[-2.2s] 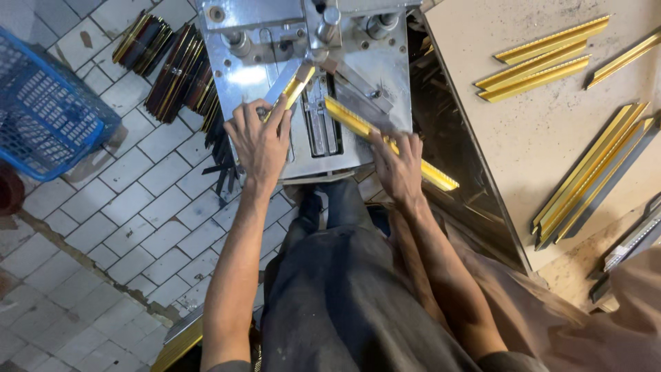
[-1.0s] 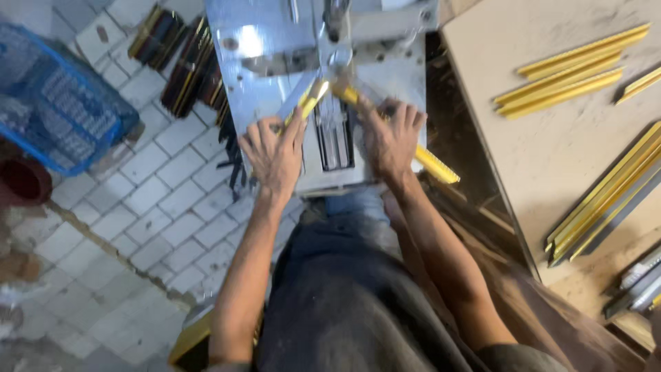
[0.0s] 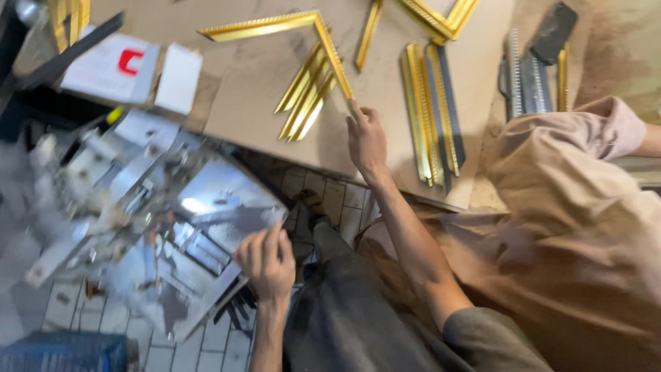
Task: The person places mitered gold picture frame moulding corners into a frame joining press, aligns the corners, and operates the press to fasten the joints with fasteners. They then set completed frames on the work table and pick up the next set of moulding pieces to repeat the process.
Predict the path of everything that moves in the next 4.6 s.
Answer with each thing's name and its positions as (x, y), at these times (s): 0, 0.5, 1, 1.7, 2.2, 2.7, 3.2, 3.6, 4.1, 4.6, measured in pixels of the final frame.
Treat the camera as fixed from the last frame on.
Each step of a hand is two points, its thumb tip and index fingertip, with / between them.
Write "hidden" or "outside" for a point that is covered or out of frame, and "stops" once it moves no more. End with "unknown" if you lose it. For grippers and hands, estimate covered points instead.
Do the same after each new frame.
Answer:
short gold moulding strip: (258, 27) (266, 25) (266, 25) (266, 25) (266, 25) (266, 25) (265, 24) (264, 23) (303, 43) (348, 112)
long gold moulding strip: (337, 67) (333, 81) (333, 81) (333, 81) (333, 81) (333, 81) (333, 81) (330, 68) (314, 144) (339, 198)
short gold moulding strip: (314, 112) (314, 112) (182, 261) (159, 247) (162, 246) (161, 242) (198, 358) (217, 366) (200, 327) outside
long gold moulding strip: (413, 112) (416, 101) (279, 205) (224, 213) (233, 212) (230, 209) (239, 282) (239, 280) (266, 233) (284, 316)
left hand: (282, 233)/(278, 223) (304, 141)/(300, 134) (208, 296)/(188, 286) (189, 253)/(172, 246) (190, 250)/(176, 242) (188, 246)/(174, 240) (244, 289)/(232, 278) (221, 287)/(217, 281) (255, 229)/(251, 221) (286, 285)/(277, 291)
right hand: (351, 125)/(349, 102) (409, 113)/(417, 107) (277, 203)/(262, 197) (221, 212)/(205, 203) (222, 211)/(214, 202) (218, 206)/(204, 199) (281, 261)/(269, 244) (336, 112)/(360, 82) (281, 203)/(275, 204) (343, 130)/(350, 93)

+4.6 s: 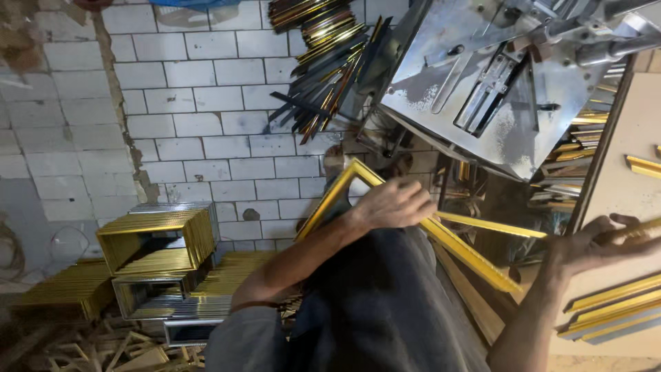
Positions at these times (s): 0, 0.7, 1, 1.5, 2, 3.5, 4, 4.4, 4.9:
short gold moulding strip: (632, 231) (516, 115) (516, 100) (515, 93) (509, 96) (328, 160) (336, 181) (357, 172) (351, 169)
long gold moulding strip: (485, 224) (449, 199) (446, 196) (446, 195) (448, 194) (359, 118) (399, 106) (414, 88) (413, 86)
short gold moulding strip: (325, 202) (338, 177) (349, 164) (351, 166) (353, 169) (463, 150) (487, 124) (504, 100) (503, 102)
long gold moulding strip: (436, 229) (406, 92) (408, 88) (411, 86) (407, 92) (418, 207) (419, 212) (439, 196) (441, 193)
left hand: (434, 209)/(422, 200) (397, 109)/(417, 87) (427, 94)/(446, 74) (450, 84)/(460, 64) (442, 94)/(450, 79) (453, 96)/(458, 87) (479, 98)/(477, 85) (443, 89)/(453, 71) (446, 85)/(458, 66)
right hand: (598, 227)/outside (502, 142)/(518, 122) (497, 116)/(513, 99) (497, 113)/(513, 96) (491, 124)/(505, 105) (387, 207)/(378, 208) (476, 157)/(494, 137) (497, 121)/(513, 103) (496, 118)/(510, 101)

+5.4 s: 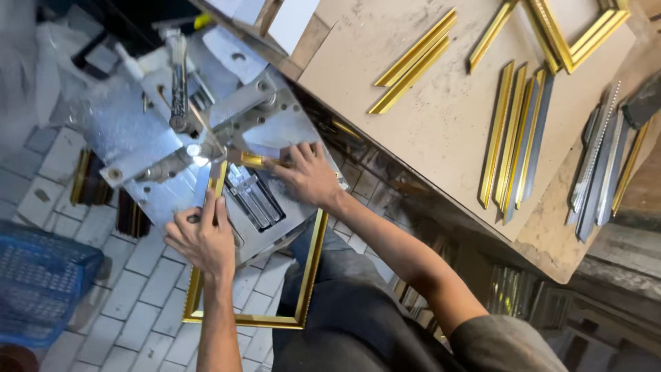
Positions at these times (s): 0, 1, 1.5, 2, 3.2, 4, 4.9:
short gold moulding strip: (246, 321) (446, 104) hidden hidden (634, 38) stops
long gold moulding strip: (205, 238) outside (547, 16) stops
short gold moulding strip: (271, 165) hidden hidden hidden hidden outside outside
long gold moulding strip: (314, 253) (535, 85) hidden hidden hidden outside outside
bunch of long gold and grey moulding strips: (514, 139) (514, 139) (514, 139) (501, 151) (484, 155) (514, 142) (514, 142)
left hand: (222, 201)/(210, 193) (264, 215)/(229, 214) (339, 189)/(325, 168) (346, 178)/(334, 155) (366, 180)/(353, 159) (335, 199)/(321, 193) outside
right hand: (283, 177)/(265, 163) (459, 125)/(460, 113) (505, 96)/(531, 80) (470, 148)/(502, 134) (460, 174)/(489, 152) (433, 38)/(457, 10) (340, 16)/(348, 18)

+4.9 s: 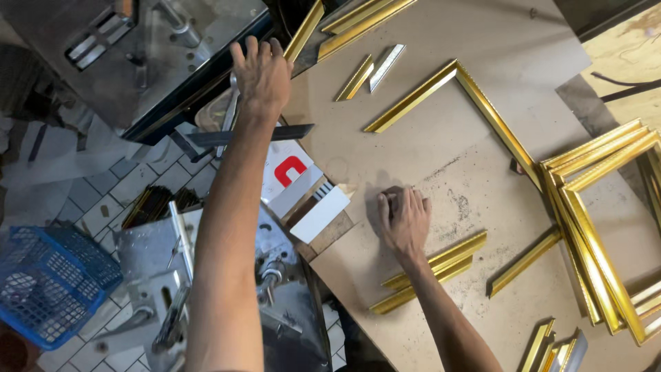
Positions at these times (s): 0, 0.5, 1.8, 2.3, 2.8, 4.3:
bunch of short gold and grey moulding strips: (302, 35) outside (328, 200) (433, 268) (438, 256) outside
left hand: (294, 58)/(276, 39) (338, 1)/outside (320, 202)/(316, 186) (379, 273)/(370, 255) (388, 273)/(391, 239) (415, 362)/(415, 340)
right hand: (382, 196)/(391, 195) (373, 208)/(386, 211) (462, 235)/(443, 219) outside outside (499, 365)/(522, 349)

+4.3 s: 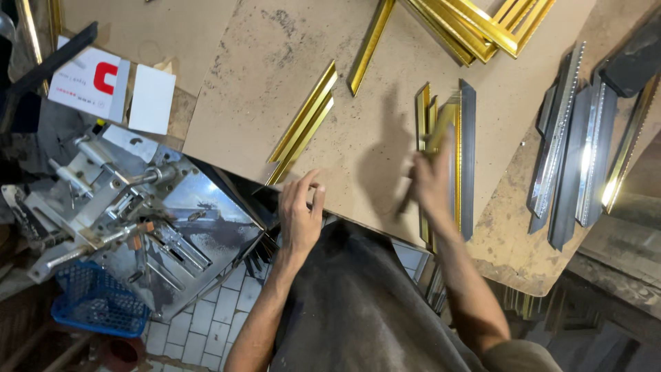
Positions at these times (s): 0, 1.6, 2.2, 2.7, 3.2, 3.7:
short gold moulding strip: (302, 141) (192, 239) (144, 255) (144, 252) stops
long gold moulding strip: (423, 155) hidden (247, 226) (218, 221) stops
bunch of short gold and grey moulding strips: (432, 150) hidden (408, 217) stops
left hand: (326, 188)/(318, 170) (218, 254)/(198, 244) (170, 259)/(158, 256) (177, 249)/(159, 243) (176, 245)/(162, 240) (182, 247)/(167, 238)

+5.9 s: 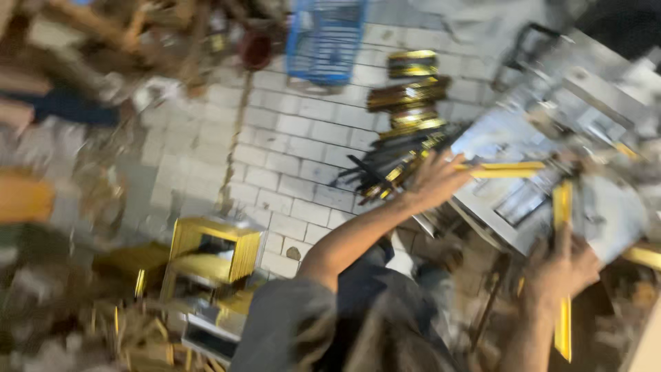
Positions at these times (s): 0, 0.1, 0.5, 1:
short gold moulding strip: (501, 169) (512, 167) (550, 173) (544, 173)
long gold moulding strip: (563, 269) (561, 274) (595, 254) (593, 253)
left hand: (471, 177)/(484, 159) (486, 180)/(479, 168) (510, 188)/(526, 173) (509, 186)/(525, 173)
right hand: (549, 243)/(567, 232) (556, 248)/(563, 245) (566, 229)/(585, 214) (566, 223)/(584, 209)

